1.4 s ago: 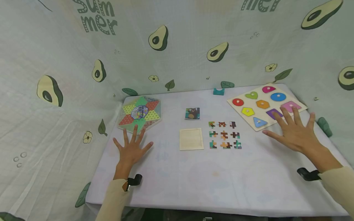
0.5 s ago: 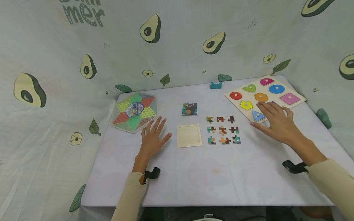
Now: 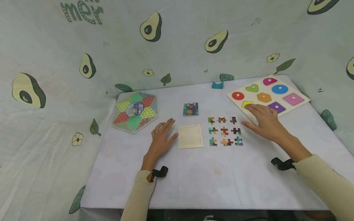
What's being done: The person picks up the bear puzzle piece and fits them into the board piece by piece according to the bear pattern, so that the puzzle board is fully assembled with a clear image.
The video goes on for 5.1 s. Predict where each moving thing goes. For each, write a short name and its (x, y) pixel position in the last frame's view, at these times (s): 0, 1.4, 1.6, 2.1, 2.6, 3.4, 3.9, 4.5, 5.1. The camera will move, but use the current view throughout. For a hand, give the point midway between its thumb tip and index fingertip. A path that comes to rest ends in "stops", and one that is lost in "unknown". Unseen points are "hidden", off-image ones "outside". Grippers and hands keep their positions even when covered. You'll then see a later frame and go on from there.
green corner jigsaw piece: (211, 120) (211, 120) (211, 120) (210, 119) (211, 119) (207, 121) (199, 124) (192, 127) (189, 130)
left hand: (177, 127) (180, 136) stops
right hand: (247, 115) (219, 118) (216, 118) (214, 120) (214, 119) (210, 123) (202, 126) (195, 129) (192, 132)

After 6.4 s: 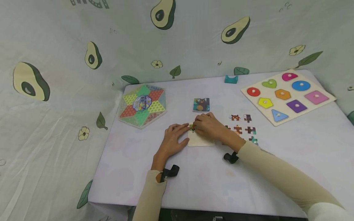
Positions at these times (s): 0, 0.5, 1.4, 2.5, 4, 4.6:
right hand: (196, 130) (208, 125) (232, 121) (239, 121) (238, 120) (232, 121)

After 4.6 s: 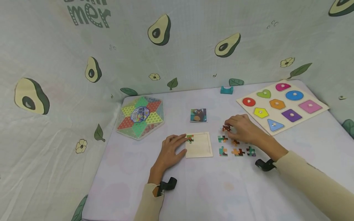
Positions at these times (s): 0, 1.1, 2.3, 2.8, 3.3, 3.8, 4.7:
brown bear-face jigsaw piece: (226, 128) (213, 132) (202, 134) (199, 135) (196, 137) (195, 137) (199, 137)
left hand: (188, 145) (188, 145) (188, 144) (188, 144) (188, 144) (192, 142) (195, 143)
right hand: (228, 130) (215, 134) (203, 137) (201, 138) (198, 139) (199, 139) (232, 132)

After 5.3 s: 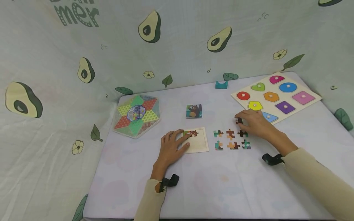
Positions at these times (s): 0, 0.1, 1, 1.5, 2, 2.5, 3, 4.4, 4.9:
dark purple corner jigsaw piece: (239, 120) (239, 121) (239, 121) (239, 120) (229, 122) (222, 125) (213, 127) (200, 132) (199, 132)
right hand: (240, 122) (241, 122) (242, 122) (242, 122) (233, 123) (225, 126) (216, 128) (201, 134) (200, 135)

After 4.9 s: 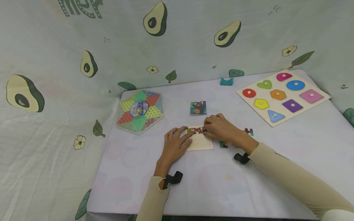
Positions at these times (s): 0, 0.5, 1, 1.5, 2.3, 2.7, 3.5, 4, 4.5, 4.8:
teal and brown edge jigsaw piece: (223, 131) (223, 131) (223, 131) (223, 131) (222, 130) (219, 129) (203, 133) (198, 135) (193, 136) (192, 137)
right hand: (205, 133) (206, 133) (221, 131) (226, 133) (226, 132) (222, 131) (206, 134) (200, 136) (196, 137) (194, 137)

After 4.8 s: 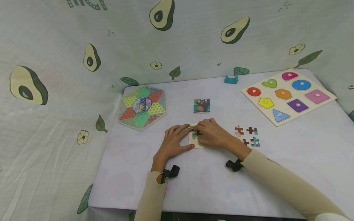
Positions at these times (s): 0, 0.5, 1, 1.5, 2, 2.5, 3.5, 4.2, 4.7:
right hand: (198, 135) (196, 137) (197, 138) (197, 138) (205, 133) (227, 129) (243, 132) stops

